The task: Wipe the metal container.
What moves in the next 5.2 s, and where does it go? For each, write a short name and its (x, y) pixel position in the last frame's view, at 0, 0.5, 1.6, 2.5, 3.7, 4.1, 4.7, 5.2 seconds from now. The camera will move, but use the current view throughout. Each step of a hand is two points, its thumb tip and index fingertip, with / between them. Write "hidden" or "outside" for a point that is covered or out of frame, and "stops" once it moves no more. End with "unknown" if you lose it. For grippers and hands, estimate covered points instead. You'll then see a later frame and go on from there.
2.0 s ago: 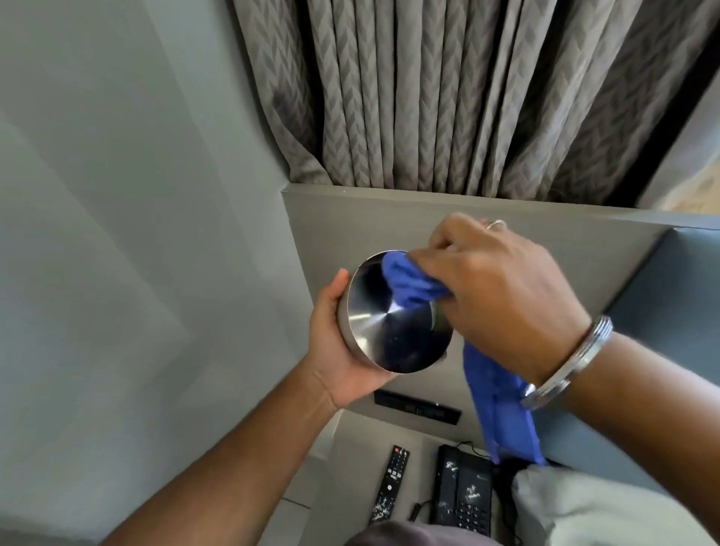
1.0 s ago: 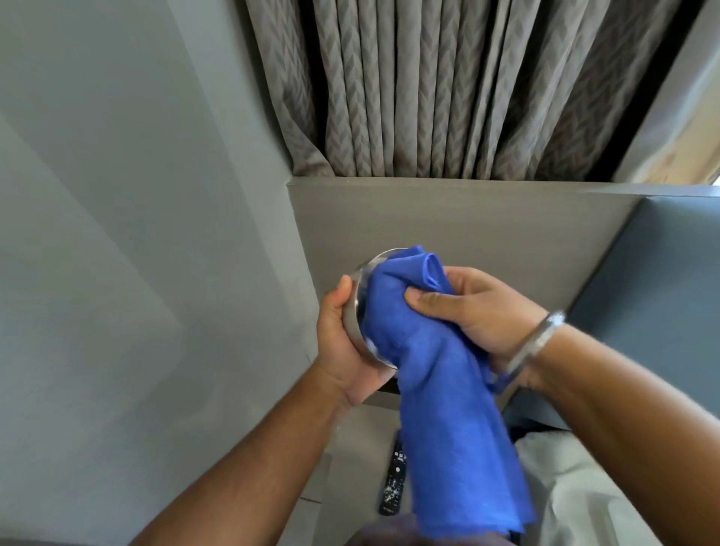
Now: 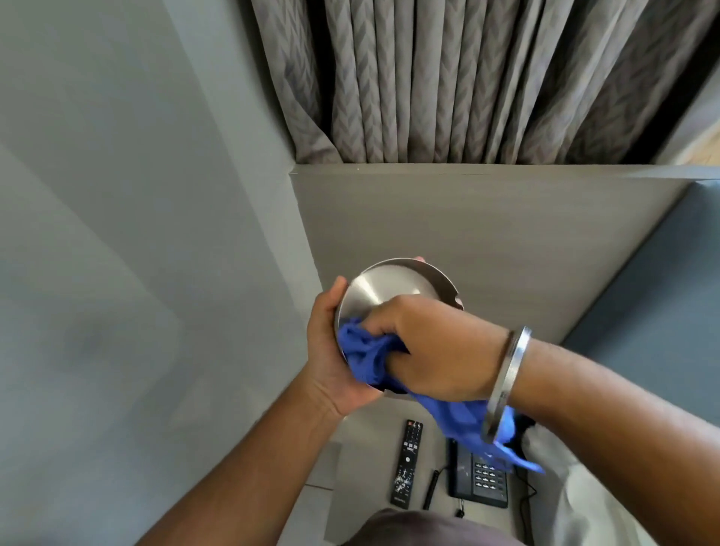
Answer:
blue cloth: (411, 383) (461, 355) (502, 350) (499, 401) (447, 380) (432, 377) (428, 398) (409, 340)
round metal container: (397, 319) (400, 320) (395, 308) (396, 310) (385, 329) (384, 314) (410, 320) (404, 336)
left hand: (368, 285)/(425, 292) (370, 277)/(427, 283) (368, 267)/(415, 271) (379, 282)/(412, 284) (357, 300)/(407, 300) (349, 290)/(401, 297) (377, 291)/(429, 295) (382, 309)/(427, 317)
right hand: (397, 353)/(384, 364) (445, 294)/(422, 290) (466, 299)/(463, 304) (465, 323)/(470, 335) (411, 286)/(423, 291) (379, 331)/(367, 346) (402, 353)/(398, 360) (426, 356)/(416, 359)

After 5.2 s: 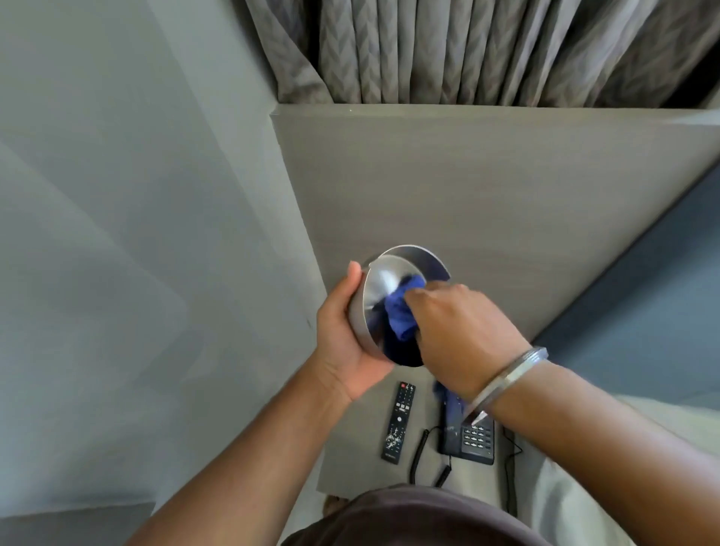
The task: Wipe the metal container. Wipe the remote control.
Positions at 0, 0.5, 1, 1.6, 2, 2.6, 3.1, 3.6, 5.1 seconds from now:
blue cloth: (403, 310) (400, 372) (405, 393) (429, 473) (430, 467) (443, 463) (458, 415) (377, 335) (348, 430)
round metal container: (397, 305) (362, 330) (351, 369) (361, 422) stops
black remote control: (398, 422) (398, 422) (398, 422) (398, 422) (398, 422) (400, 424) (382, 394) (330, 403) (198, 367)
left hand: (373, 275)/(424, 285) (334, 302)/(377, 307) (333, 348)/(346, 352) (345, 410)/(346, 411) (354, 401)/(340, 404) (417, 394)/(403, 385) (407, 350)/(401, 346) (321, 309)/(346, 330) (97, 297)/(180, 280)
right hand: (421, 327)/(409, 330) (410, 303)/(397, 309) (402, 353)/(399, 358) (430, 446)/(433, 454) (432, 438)/(433, 441) (448, 437)/(449, 442) (460, 382)/(458, 385) (368, 301)/(365, 308) (330, 369)/(326, 385)

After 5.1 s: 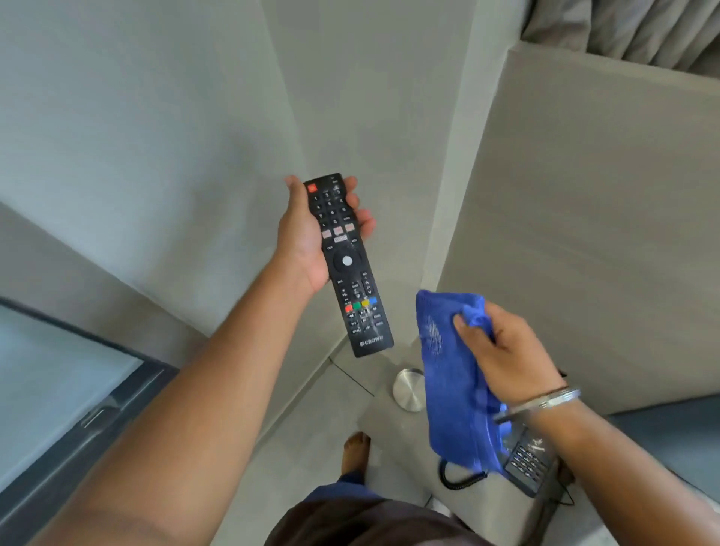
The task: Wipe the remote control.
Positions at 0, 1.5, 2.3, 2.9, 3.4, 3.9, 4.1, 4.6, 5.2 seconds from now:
blue cloth: (459, 381) (324, 192) (419, 208) (507, 239) (482, 225) (486, 309) (402, 205) (456, 307) (423, 405)
black remote control: (349, 266) (279, 280) (367, 295) (393, 239) (409, 256) (372, 214) (392, 210) (358, 233) (310, 219)
left hand: (295, 175)/(360, 186) (272, 111)/(376, 157) (341, 105)/(423, 164) (345, 64)/(438, 131) (361, 83)/(447, 139) (302, 44)/(405, 90) (316, 26)/(421, 80) (270, 51)/(378, 90) (205, 128)/(283, 129)
right hand: (461, 320)/(454, 332) (328, 232)/(314, 170) (439, 202)/(394, 172) (518, 157)/(470, 135) (486, 187)/(464, 165) (498, 249)/(453, 221) (426, 234)/(387, 206) (473, 245)/(434, 174) (440, 407)/(405, 364)

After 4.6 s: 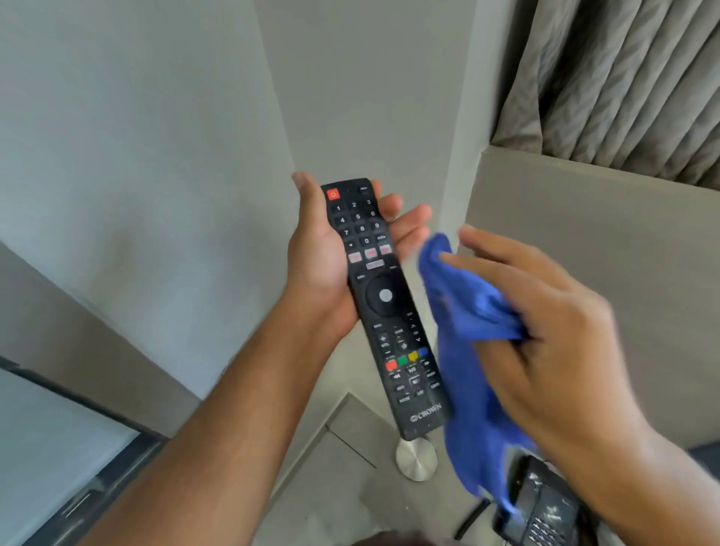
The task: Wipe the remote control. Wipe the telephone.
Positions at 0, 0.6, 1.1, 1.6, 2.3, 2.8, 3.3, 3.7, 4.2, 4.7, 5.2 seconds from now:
blue cloth: (467, 366) (440, 464) (429, 442) (452, 482) (429, 417) (472, 437) (368, 275) (434, 387) (496, 492) outside outside
black remote control: (387, 308) (334, 290) (347, 305) (313, 286) (321, 283) (328, 307) (369, 328) (352, 358) (383, 498) (465, 470) (467, 476)
left hand: (307, 168)/(388, 194) (240, 217)/(306, 217) (260, 191)/(340, 202) (200, 191)/(279, 194) (213, 179)/(297, 190) (244, 193)/(318, 208) (282, 198)/(366, 204) (303, 280)/(355, 289) (392, 395)/(415, 438) (479, 434)/(476, 437) (486, 442)/(482, 441)
right hand: (476, 314)/(440, 260) (456, 465)/(419, 423) (423, 391)/(381, 343) (452, 428)/(424, 429) (449, 395)/(401, 360) (480, 379)/(429, 349) (382, 325)/(357, 302) unknown

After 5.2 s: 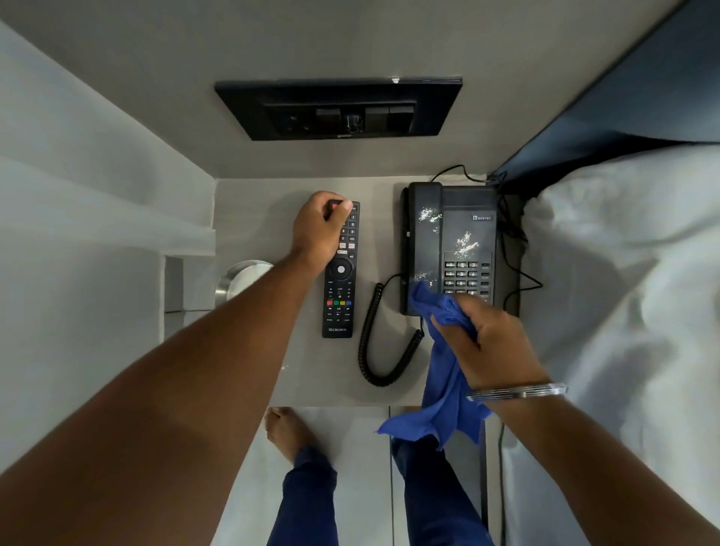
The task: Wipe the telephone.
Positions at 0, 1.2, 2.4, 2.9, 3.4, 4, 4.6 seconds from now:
blue cloth: (447, 371) (458, 202) (471, 293) (485, 260) (502, 278) (497, 300) (470, 281)
black remote control: (341, 270) (349, 243) stops
left hand: (345, 206)/(341, 208) (435, 308)/(426, 195) (434, 309)/(428, 193) (432, 310)/(427, 194) (433, 310)/(428, 194) (459, 261)/(425, 180) (423, 171)/(396, 193)
right hand: (440, 317)/(444, 326) (453, 224)/(450, 183) (480, 319)/(458, 281) (510, 285)/(502, 243) (516, 304)/(513, 264) (514, 325)/(510, 273) (440, 311)/(413, 277)

